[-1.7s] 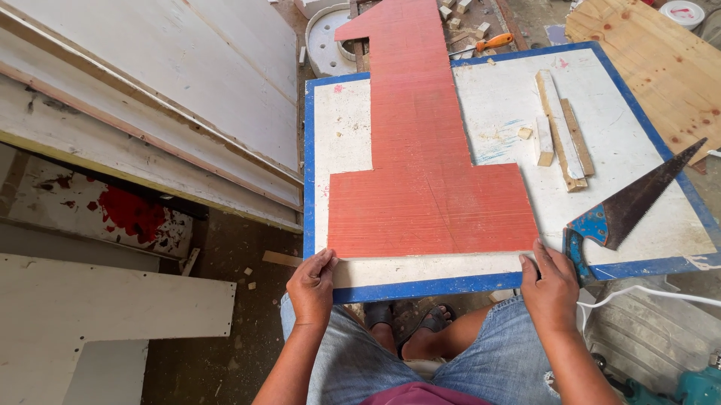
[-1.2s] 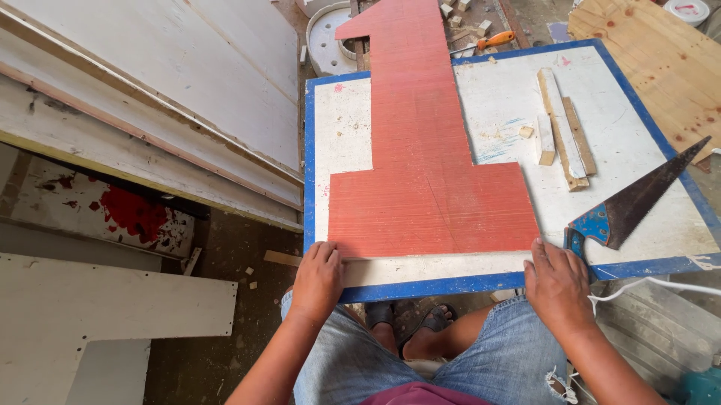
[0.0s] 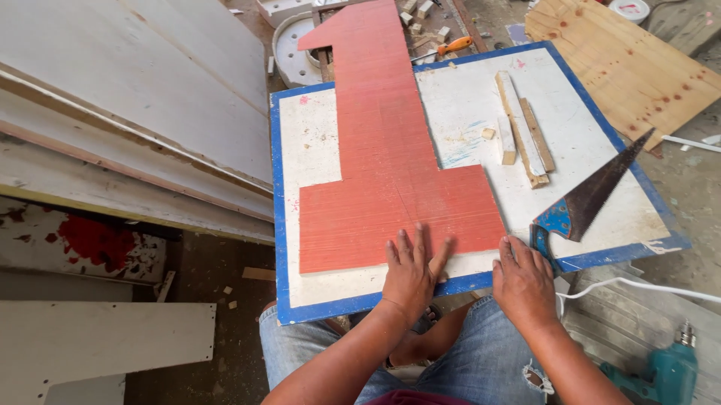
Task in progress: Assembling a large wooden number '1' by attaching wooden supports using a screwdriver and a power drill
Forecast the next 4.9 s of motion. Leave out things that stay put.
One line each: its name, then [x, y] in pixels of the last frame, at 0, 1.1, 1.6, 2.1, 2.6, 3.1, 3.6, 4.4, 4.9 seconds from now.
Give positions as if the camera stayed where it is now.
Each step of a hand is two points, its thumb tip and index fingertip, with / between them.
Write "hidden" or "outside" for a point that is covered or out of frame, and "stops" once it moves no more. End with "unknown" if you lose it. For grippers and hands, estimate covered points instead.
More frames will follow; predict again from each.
teal power drill: [669, 371] hidden hidden hidden [607, 232] [602, 234] [598, 247] [597, 231] [599, 231]
left hand: [442, 276]/[446, 234] [465, 284]/[455, 238] [447, 265]/[458, 243] [448, 260]/[461, 240] [455, 265]/[470, 238] stops

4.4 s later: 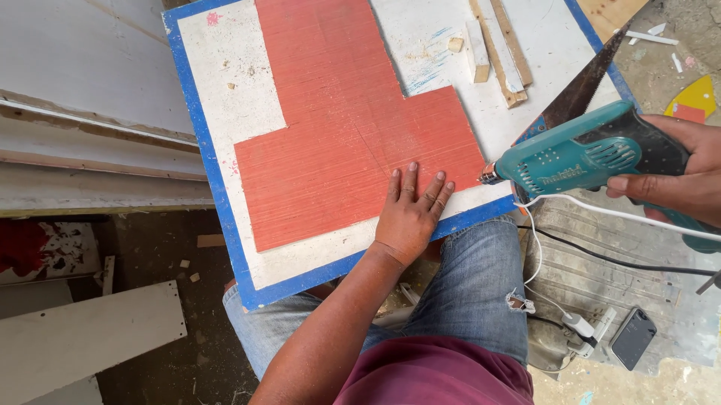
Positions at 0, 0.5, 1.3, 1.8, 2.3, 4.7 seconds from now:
teal power drill: [586, 155] [587, 154] [566, 160] [574, 163] [572, 163] [635, 274]
right hand: [615, 189]/[606, 151] [613, 186]/[604, 146] [600, 196]/[577, 136] [602, 202]/[587, 143] [605, 200]/[586, 147] [644, 273]/[641, 269]

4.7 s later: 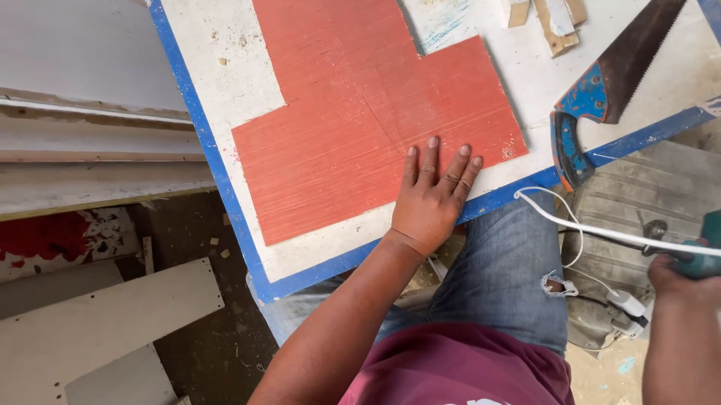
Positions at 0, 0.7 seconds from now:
teal power drill: [704, 247] [660, 222]
right hand: [716, 246]/[713, 241] [668, 237]/[636, 241]

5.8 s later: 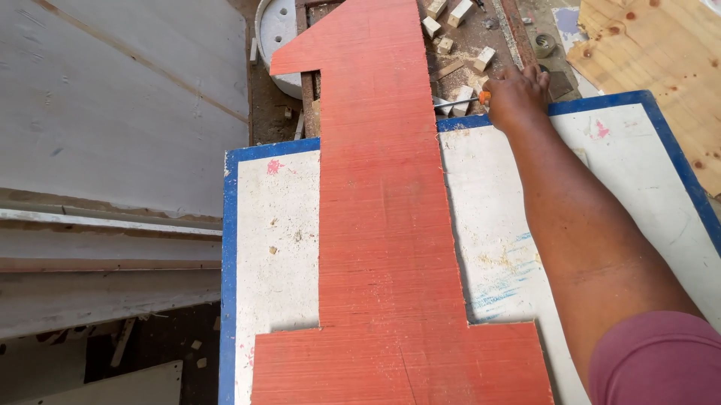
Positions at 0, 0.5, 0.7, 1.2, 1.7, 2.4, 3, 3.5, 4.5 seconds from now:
red wooden number 1 cutout: [385, 242] [385, 242] [385, 242] [385, 242] [385, 242] [385, 242] [385, 242] [385, 242] [319, 221]
orange-handled screwdriver: [483, 98] [481, 100] [478, 102] [612, 184] outside [615, 386] [569, 377] [575, 370] [565, 389]
right hand: [495, 103]/[489, 85] [486, 95]/[486, 96] [493, 95]/[497, 96] [593, 201]/[614, 189] outside/[676, 403] [592, 399]/[591, 377] [551, 395]/[552, 378] [555, 385]/[556, 366] outside/[533, 381]

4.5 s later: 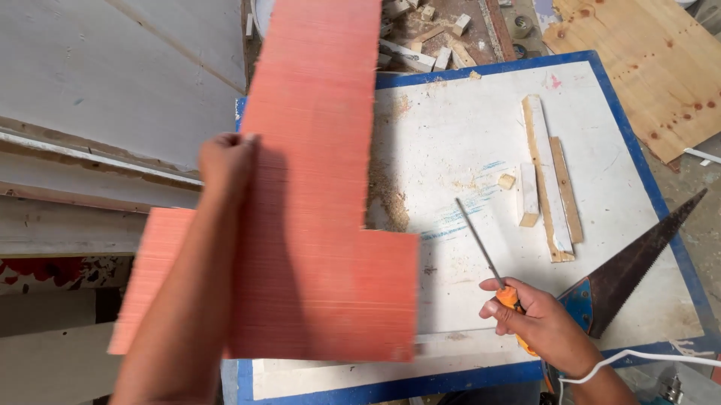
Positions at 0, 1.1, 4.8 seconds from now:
red wooden number 1 cutout: [302, 163] [282, 185] [283, 176]
orange-handled screwdriver: [504, 290] [435, 300] [394, 309]
left hand: [251, 140]/[246, 142] [235, 194]/[233, 206] [371, 140]/[382, 149]
right hand: [490, 305]/[480, 289] [447, 324]/[425, 294] [419, 327]/[410, 319]

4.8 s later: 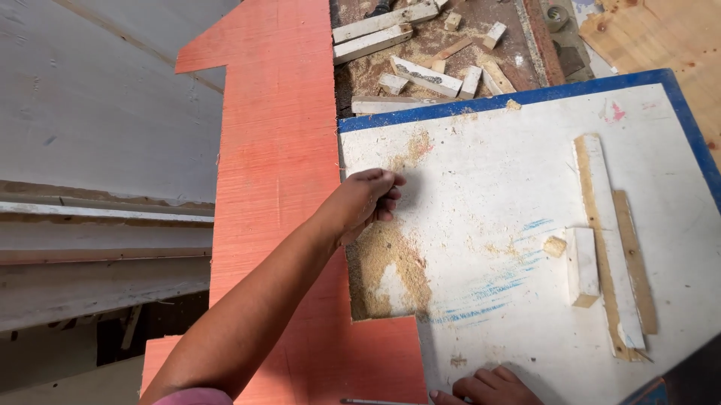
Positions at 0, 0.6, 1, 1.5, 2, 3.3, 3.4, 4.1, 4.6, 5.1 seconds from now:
red wooden number 1 cutout: [278, 236] [278, 236] [296, 206] [304, 206] [333, 210] [321, 291] [321, 291] [321, 291] [314, 326] [314, 317]
orange-handled screwdriver: [417, 403] [549, 296] [563, 308] stops
small screw: hidden hidden hidden hidden hidden outside outside [529, 397] hidden hidden
left hand: [389, 174]/[402, 182] [286, 298]/[297, 286] [194, 315]/[175, 333] [172, 317]/[191, 328] [237, 318]/[240, 335] [473, 376]/[481, 338] [476, 379]/[487, 341] [463, 372]/[479, 370] outside outside
right hand: [446, 396]/[435, 387] [538, 318]/[545, 275] [492, 384]/[489, 341] [530, 383]/[520, 352] [517, 333]/[512, 314] outside outside outside/[537, 402] [524, 404]/[511, 392] [520, 380]/[517, 368]

